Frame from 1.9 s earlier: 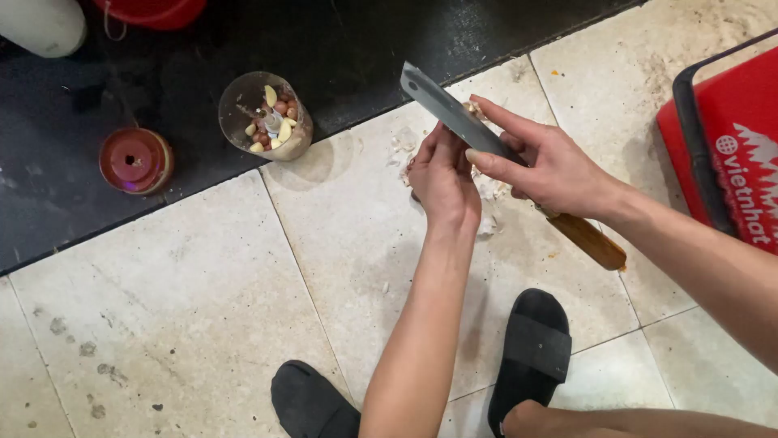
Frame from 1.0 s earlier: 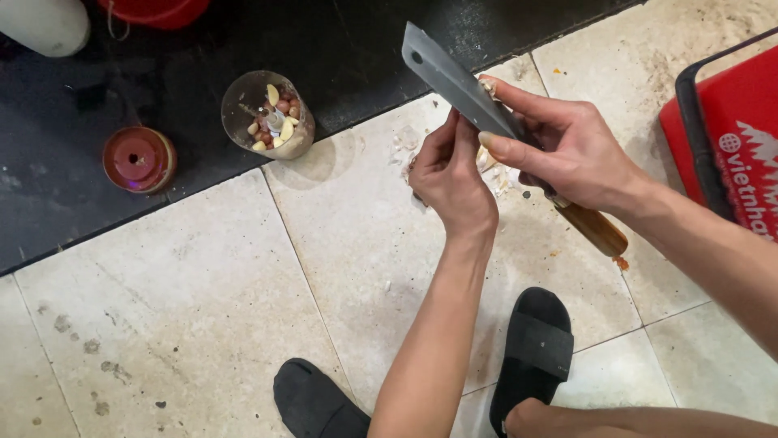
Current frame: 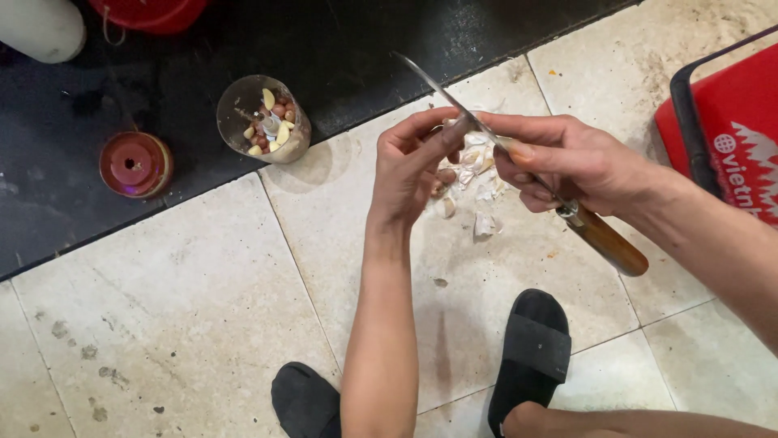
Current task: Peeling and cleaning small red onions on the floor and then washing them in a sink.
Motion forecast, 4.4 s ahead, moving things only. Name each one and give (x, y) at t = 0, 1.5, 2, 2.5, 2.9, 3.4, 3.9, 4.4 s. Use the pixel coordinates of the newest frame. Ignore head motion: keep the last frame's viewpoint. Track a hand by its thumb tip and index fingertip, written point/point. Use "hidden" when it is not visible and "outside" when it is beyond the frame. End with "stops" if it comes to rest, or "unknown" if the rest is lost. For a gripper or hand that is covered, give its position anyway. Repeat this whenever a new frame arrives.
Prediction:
knife with wooden handle: (523, 167) (523, 175) (550, 152) (567, 189) (563, 188) (527, 181) (521, 177) (514, 175)
garlic clove: (455, 127) (454, 123) (408, 122) hidden hidden hidden hidden hidden
garlic clove: (446, 207) (446, 207) (446, 207) (446, 207) (451, 184) (458, 154) (465, 123) (459, 124)
left hand: (453, 135)/(456, 113) (444, 132)/(442, 109) (404, 124)/(400, 101) (364, 122)/(364, 119) (457, 205)/(453, 199) (447, 147)/(454, 130) (444, 149)/(451, 130) (439, 148)/(446, 130)
right hand: (514, 152)/(472, 119) (503, 154)/(470, 121) (529, 119)/(504, 90) (517, 156)/(525, 153) (517, 153)/(507, 149) (487, 175)/(476, 108) (484, 182)/(467, 112) (484, 191)/(465, 125)

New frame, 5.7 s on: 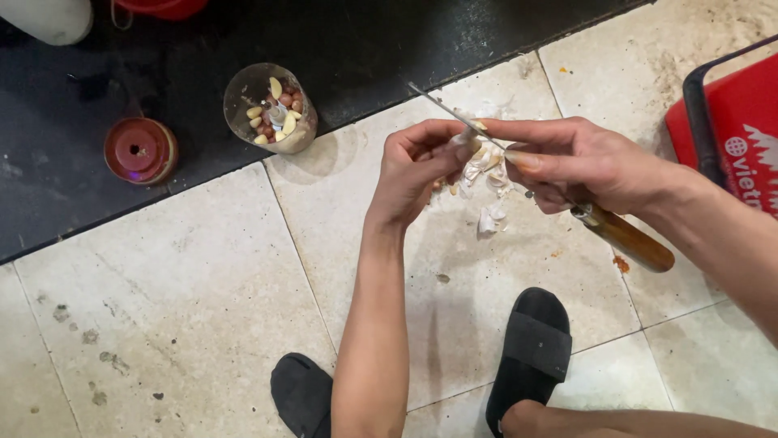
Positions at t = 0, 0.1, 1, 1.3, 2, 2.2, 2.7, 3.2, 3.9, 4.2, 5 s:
knife with wooden handle: (541, 179) (547, 170) (524, 187) (527, 184) (541, 161) (526, 179) (529, 179) (533, 169) (533, 167) (528, 169) (531, 163)
garlic clove: (466, 137) (469, 137) (452, 134) (453, 136) (458, 126) (457, 125) (457, 127) (457, 128) (453, 125) (449, 127) (454, 133)
left hand: (461, 148)/(463, 133) (468, 160)/(472, 126) (444, 136)/(444, 112) (446, 143)/(447, 118) (455, 142)/(452, 109) (453, 139)/(451, 114) (453, 141)/(450, 112) (453, 139)/(450, 108) (447, 134)/(448, 112) (451, 139)/(445, 106) (439, 142)/(446, 113)
right hand: (521, 163)/(480, 128) (523, 152)/(487, 117) (503, 169)/(464, 116) (507, 165)/(468, 131) (522, 135)/(483, 99) (504, 158)/(468, 111) (515, 161)/(469, 119) (521, 141)/(467, 121) (522, 139)/(469, 111) (521, 144)/(469, 102) (520, 141)/(474, 112)

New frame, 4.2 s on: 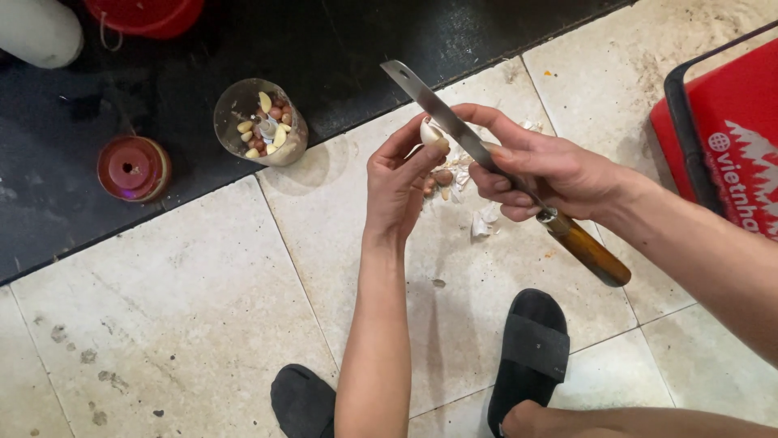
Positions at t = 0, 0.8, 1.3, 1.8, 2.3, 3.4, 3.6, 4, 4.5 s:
knife with wooden handle: (508, 175) (512, 169) (507, 174) (508, 168) (526, 142) (541, 157) (557, 179) (555, 191) (537, 188)
garlic clove: (433, 135) (437, 141) (442, 142) (443, 146) (429, 148) (433, 138) (333, 112) (261, 139) (261, 139)
small red onion: hidden hidden hidden hidden hidden hidden (415, 199) (415, 199) (442, 149)
left hand: (435, 147)/(428, 115) (422, 151)/(428, 122) (441, 151)/(436, 127) (438, 155)/(430, 135) (424, 149)/(432, 130) (416, 145)/(425, 127) (327, 123)/(325, 111) (370, 140)/(368, 139) (445, 157)/(444, 141)
right hand: (499, 152)/(449, 111) (500, 148)/(455, 120) (492, 155)/(447, 124) (501, 148)/(453, 127) (520, 120)/(474, 92) (514, 131)/(482, 101) (514, 142)/(496, 120) (501, 152)/(505, 133) (497, 166)/(484, 120)

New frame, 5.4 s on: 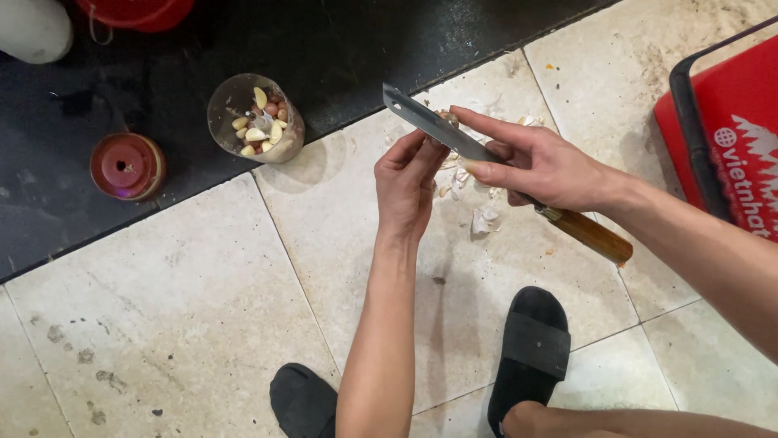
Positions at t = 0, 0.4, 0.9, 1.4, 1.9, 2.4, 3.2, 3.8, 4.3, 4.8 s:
knife with wooden handle: (506, 176) (506, 172) (511, 166) (516, 161) (517, 174) (511, 176) (513, 171) (544, 139) (523, 180) (514, 179)
small red onion: (446, 120) (451, 120) (450, 121) (436, 116) (444, 123) (443, 123) (449, 129) (449, 128) (450, 132) (458, 137)
left hand: (432, 140)/(436, 121) (433, 145)/(439, 130) (448, 140)/(448, 114) (429, 133)/(430, 110) (430, 130)/(441, 109) (427, 131)/(438, 116) (434, 132)/(449, 122) (440, 137)/(440, 103) (433, 123)/(462, 130) (447, 136)/(456, 127)
right hand: (474, 174)/(455, 108) (478, 180)/(457, 114) (496, 152)/(463, 107) (511, 137)/(462, 109) (503, 152)/(460, 109) (494, 153)/(455, 107) (503, 150)/(460, 120) (540, 103)/(501, 113) (502, 158)/(467, 115) (490, 153)/(461, 117)

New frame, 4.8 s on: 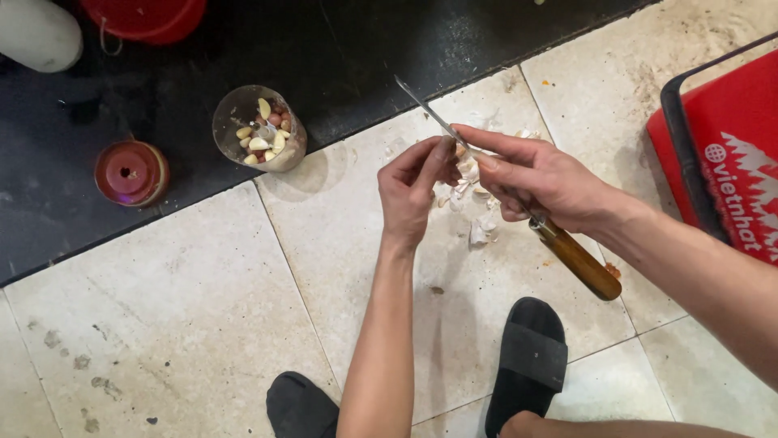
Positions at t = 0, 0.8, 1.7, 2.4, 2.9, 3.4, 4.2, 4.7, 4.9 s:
knife with wooden handle: (507, 190) (537, 175) (518, 203) (500, 191) (498, 187) (495, 185) stops
small red onion: hidden (412, 167) (438, 158) (445, 135) (439, 132) (442, 133) (433, 136) (432, 148) (437, 152)
left hand: (443, 147)/(451, 139) (414, 161)/(408, 161) (419, 145)/(442, 161) (431, 149)/(440, 133) (428, 148)/(432, 130) (429, 153)/(433, 139) (418, 149)/(427, 136) (422, 149)/(429, 137) (430, 153)/(434, 136)
right hand: (483, 164)/(456, 130) (505, 126)/(484, 107) (479, 172)/(458, 147) (472, 173)/(454, 122) (469, 176)/(449, 124) (469, 183)/(449, 128) (466, 186)/(443, 127) (470, 184)/(445, 127) (478, 184)/(450, 128)

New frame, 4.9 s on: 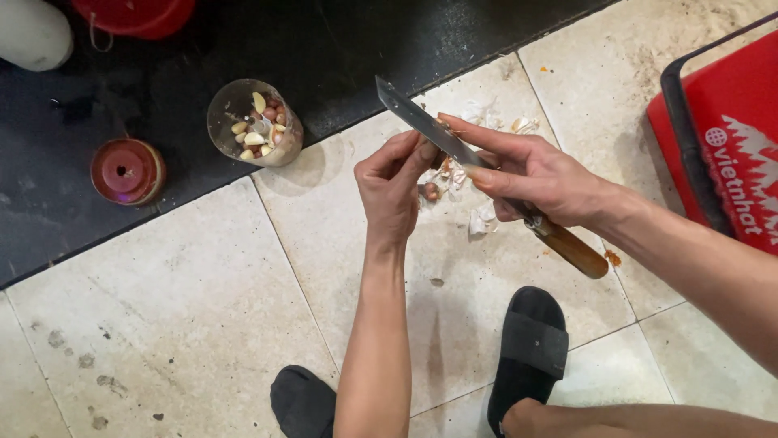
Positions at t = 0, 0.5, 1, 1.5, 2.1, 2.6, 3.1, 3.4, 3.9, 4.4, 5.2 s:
knife with wooden handle: (489, 179) (505, 173) (521, 178) (524, 171) (517, 181) (515, 166) (526, 169) (562, 137) (525, 183) (529, 180) (533, 170)
small red onion: (433, 146) (434, 135) (459, 120) (441, 134) (450, 137) (448, 135) (461, 130) (422, 148) (448, 141) (449, 146) (446, 156)
left hand: (426, 148)/(429, 130) (416, 139)/(439, 117) (454, 130)/(454, 110) (435, 145)/(432, 125) (436, 142)/(439, 130) (433, 146)/(435, 121) (444, 140)/(453, 126) (408, 142)/(427, 118) (431, 147)/(443, 129) (435, 149)/(447, 125) (431, 162)/(440, 135)
right hand: (475, 177)/(445, 121) (515, 146)/(448, 140) (505, 141)/(470, 115) (505, 142)/(463, 116) (490, 156)/(454, 123) (505, 131)/(455, 134) (505, 136)/(464, 122) (535, 93)/(535, 121) (501, 151)/(464, 118) (502, 150)/(462, 127) (519, 135)/(473, 119)

